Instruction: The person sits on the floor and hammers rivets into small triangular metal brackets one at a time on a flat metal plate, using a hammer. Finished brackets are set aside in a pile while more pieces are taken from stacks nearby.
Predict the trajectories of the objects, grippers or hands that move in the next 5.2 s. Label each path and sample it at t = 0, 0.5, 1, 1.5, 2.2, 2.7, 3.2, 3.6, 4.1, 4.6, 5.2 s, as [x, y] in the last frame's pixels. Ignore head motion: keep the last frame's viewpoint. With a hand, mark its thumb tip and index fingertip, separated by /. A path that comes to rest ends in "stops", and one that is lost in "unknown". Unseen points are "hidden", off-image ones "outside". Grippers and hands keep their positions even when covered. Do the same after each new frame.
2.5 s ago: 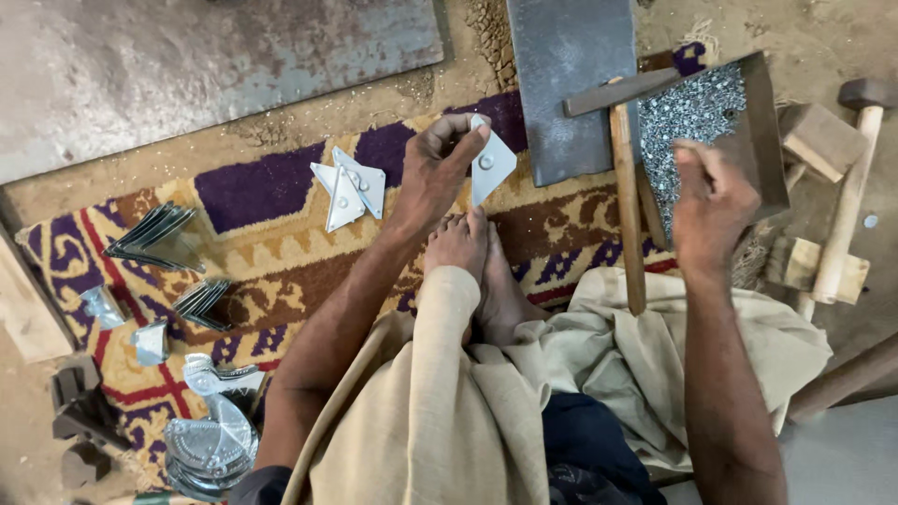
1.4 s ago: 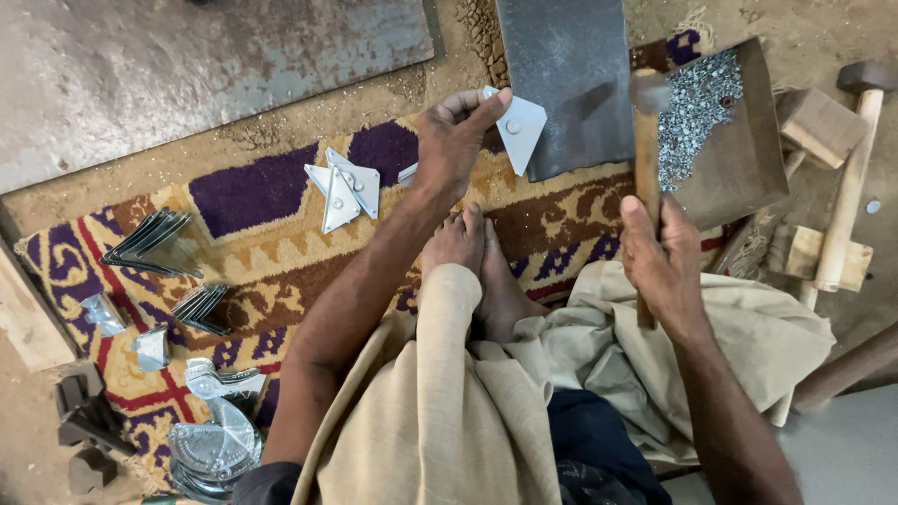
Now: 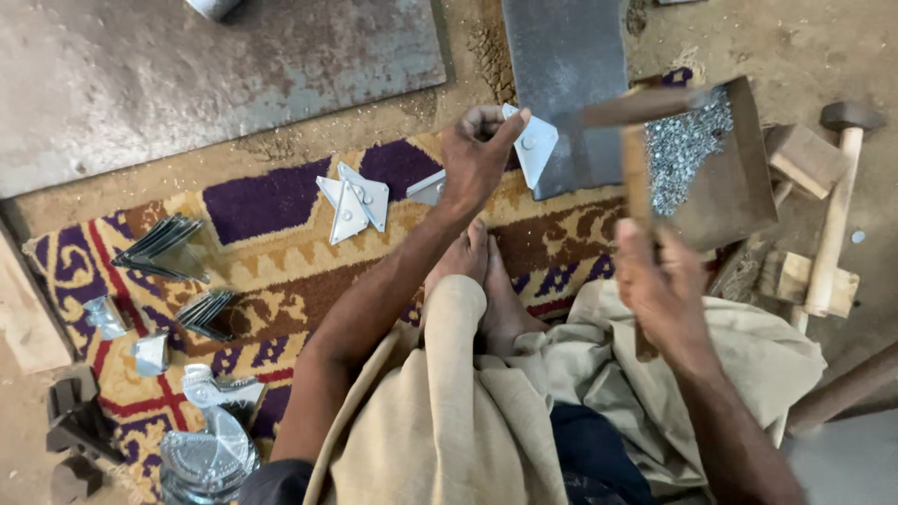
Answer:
wooden-handled cross-peen hammer: [638, 189] [612, 204] [608, 192] [608, 192] [608, 192] [610, 191] [614, 219] [611, 211] [625, 229] [617, 211] [611, 214]
triangular metal bracket: [532, 144] [527, 147] [461, 146] [481, 139] [494, 128] [520, 128] [526, 125] stops
left hand: [522, 114]/[514, 121] [511, 118]/[508, 124] [463, 133]/[459, 127] [471, 127]/[475, 114] [481, 124]/[478, 129] [505, 124]/[500, 127] [511, 123]/[505, 128] [517, 122]/[508, 124] [518, 122]/[510, 128] [516, 120]/[504, 131] [524, 114]/[509, 131]
right hand: [630, 232]/[620, 240] [604, 238]/[594, 262] [644, 163]/[648, 158] [654, 184]/[670, 188] [575, 154]/[611, 113] [596, 214]/[632, 202] [616, 246]/[607, 269] [620, 246]/[609, 259] [612, 251]/[617, 240] [613, 237]/[628, 242] [613, 252]/[621, 259]

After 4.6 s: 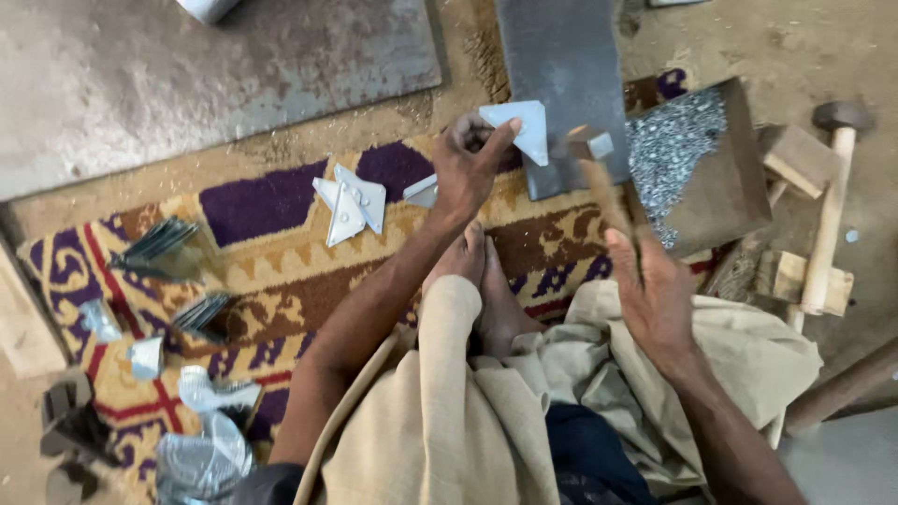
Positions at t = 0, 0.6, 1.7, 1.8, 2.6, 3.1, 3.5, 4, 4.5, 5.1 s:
wooden-handled cross-peen hammer: [613, 210] [608, 214] [606, 188] [606, 188] [606, 188] [606, 188] [615, 188] [631, 212] [630, 223] [691, 208]
triangular metal bracket: [522, 128] [526, 123] [338, 213] stops
triangular metal bracket: [422, 191] [422, 191] [441, 188] [444, 186] [457, 188] [486, 168] [525, 160] stops
left hand: [512, 122]/[500, 132] [520, 115]/[505, 132] [445, 210]/[432, 167] [448, 212]/[434, 176] [460, 197]/[454, 185] [465, 164]/[472, 164] [504, 156]/[504, 153] [506, 154]/[507, 153] stops
right hand: [610, 237]/[624, 241] [609, 251]/[618, 259] [658, 228]/[671, 216] [664, 226]/[674, 219] [690, 211]/[698, 209] [550, 169]/[576, 139] [603, 208]/[612, 215] [634, 237]/[619, 268] [619, 237]/[606, 252] [670, 246]/[651, 249]

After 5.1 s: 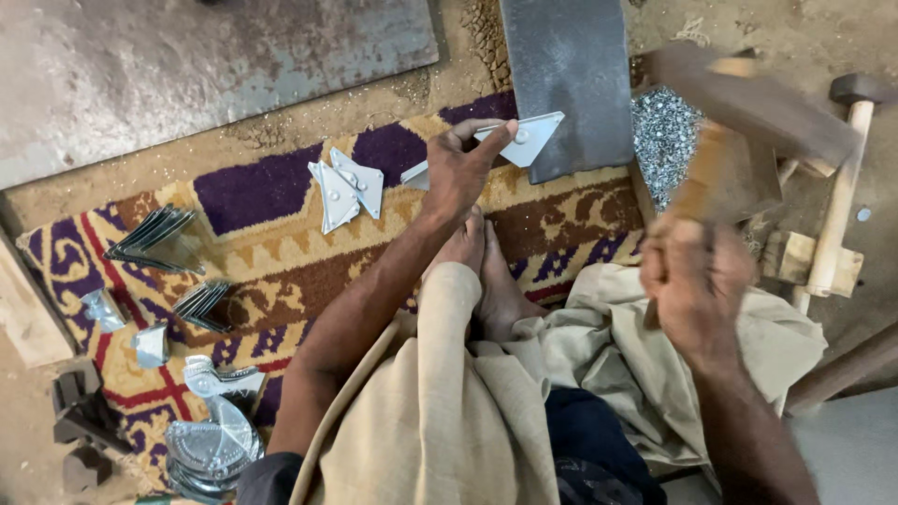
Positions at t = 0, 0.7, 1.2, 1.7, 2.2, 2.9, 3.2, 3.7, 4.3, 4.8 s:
wooden-handled cross-peen hammer: [697, 189] [622, 175] [622, 175] [622, 175] [622, 175] [622, 175] [647, 182] [627, 204] [608, 194] [616, 187]
triangular metal bracket: [525, 139] [505, 133] [512, 156] [504, 164] [488, 168] [511, 145] [521, 141] [524, 140] stops
left hand: [508, 129]/[506, 129] [488, 132]/[484, 132] [501, 145]/[501, 137] [497, 162]/[502, 134] [487, 140]/[487, 136] [498, 113]/[498, 115] [510, 106]/[508, 110] [516, 111]/[511, 113] stops
right hand: [675, 229]/[654, 233] [659, 143]/[646, 195] [668, 188]/[665, 186] [683, 199]/[718, 173] [672, 167]/[736, 138] [600, 188]/[658, 161] [631, 217]/[632, 240] [617, 236]/[612, 250] [612, 228]/[607, 257] [591, 228]/[607, 219]

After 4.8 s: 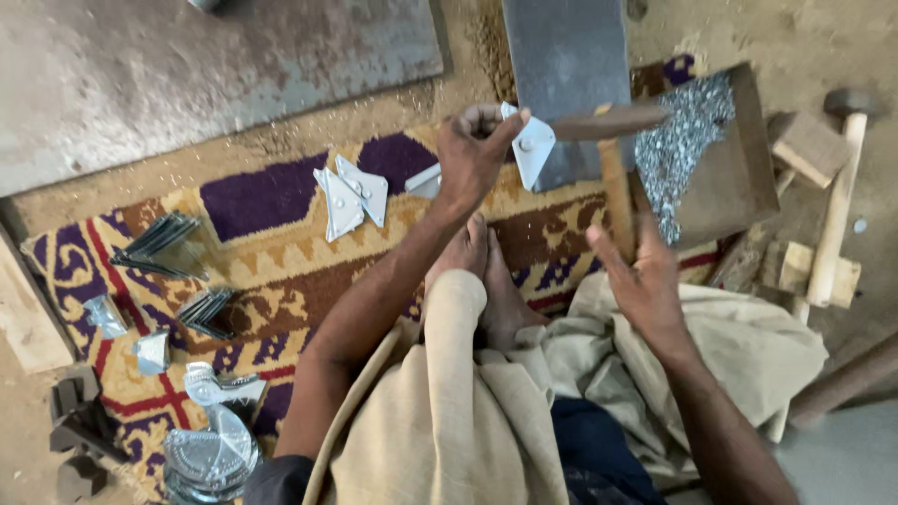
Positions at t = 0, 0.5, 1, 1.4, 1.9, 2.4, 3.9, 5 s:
wooden-handled cross-peen hammer: [617, 196] [614, 191] [619, 177] [619, 177] [619, 177] [619, 177] [612, 207] [603, 165]
triangular metal bracket: [529, 144] [530, 143] [492, 140] [495, 144] [489, 143] [494, 127] [528, 118] [532, 117]
left hand: [520, 117]/[513, 122] [520, 111]/[514, 117] [468, 106]/[474, 119] [490, 121]/[484, 118] [475, 121]/[482, 116] [478, 113]/[482, 116] [518, 115]/[508, 120] [518, 102]/[513, 110]
right hand: [593, 236]/[609, 227] [615, 230]/[623, 240] [666, 156]/[656, 178] [685, 191]/[692, 191] [668, 170]/[669, 184] [548, 170]/[581, 156] [613, 243]/[625, 249] [610, 203]/[604, 211]

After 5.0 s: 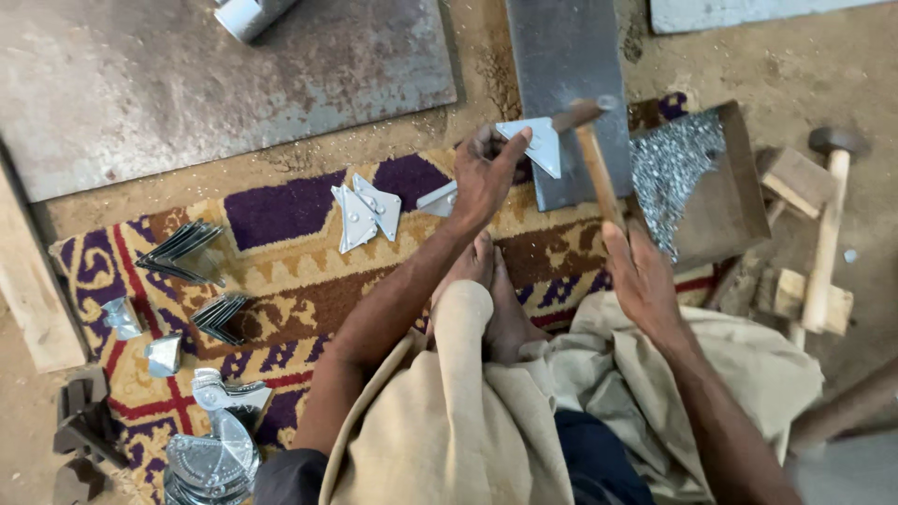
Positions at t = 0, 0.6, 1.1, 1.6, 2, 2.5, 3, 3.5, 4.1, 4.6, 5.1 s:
wooden-handled cross-peen hammer: [603, 189] [610, 195] [610, 195] [610, 195] [610, 195] [610, 195] [610, 195] [639, 227] [649, 240] [614, 220] [611, 225]
triangular metal bracket: [537, 143] [355, 210] [351, 222] stops
triangular metal bracket: [439, 201] [439, 201] [463, 190] [460, 193] [466, 191] [497, 164] [544, 172] stops
left hand: [525, 130]/[520, 137] [363, 199]/[337, 185] [451, 223]/[443, 189] [461, 220]/[444, 192] [456, 224]/[438, 197] [461, 180]/[459, 176] [516, 176]/[512, 173] [519, 173]/[516, 174] stops
right hand: [609, 225]/[604, 233] [663, 219]/[663, 216] [669, 240]/[673, 233] [691, 233]/[694, 233] [681, 240]/[730, 220] [571, 159]/[622, 115] [596, 221]/[622, 213] [636, 258]/[626, 287] [636, 269]/[631, 269] [624, 257]/[618, 250] [622, 256]/[614, 274]

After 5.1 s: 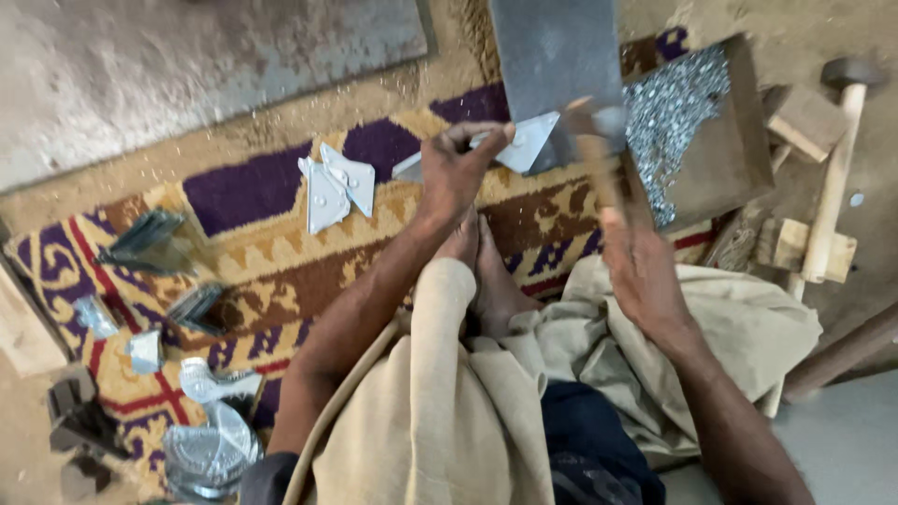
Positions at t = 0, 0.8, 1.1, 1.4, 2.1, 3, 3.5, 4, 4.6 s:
wooden-handled cross-peen hammer: [603, 185] [597, 175] [602, 166] [614, 152] [614, 152] [614, 152] [619, 185] [598, 181] [590, 183]
triangular metal bracket: [522, 143] [515, 135] [510, 128] [508, 150] [501, 171] [507, 132] stops
left hand: [507, 131]/[503, 130] [501, 120]/[498, 121] [487, 125]/[487, 127] [492, 150]/[478, 120] [508, 156]/[508, 143] [494, 106]/[496, 106] [505, 107]/[503, 111] stops
right hand: [616, 218]/[608, 237] [603, 217]/[607, 227] [607, 200]/[585, 238] [664, 150]/[673, 151] [687, 196]/[712, 169] [592, 175]/[640, 154] [618, 215]/[612, 245] [609, 220]/[605, 237] [603, 221]/[603, 228]

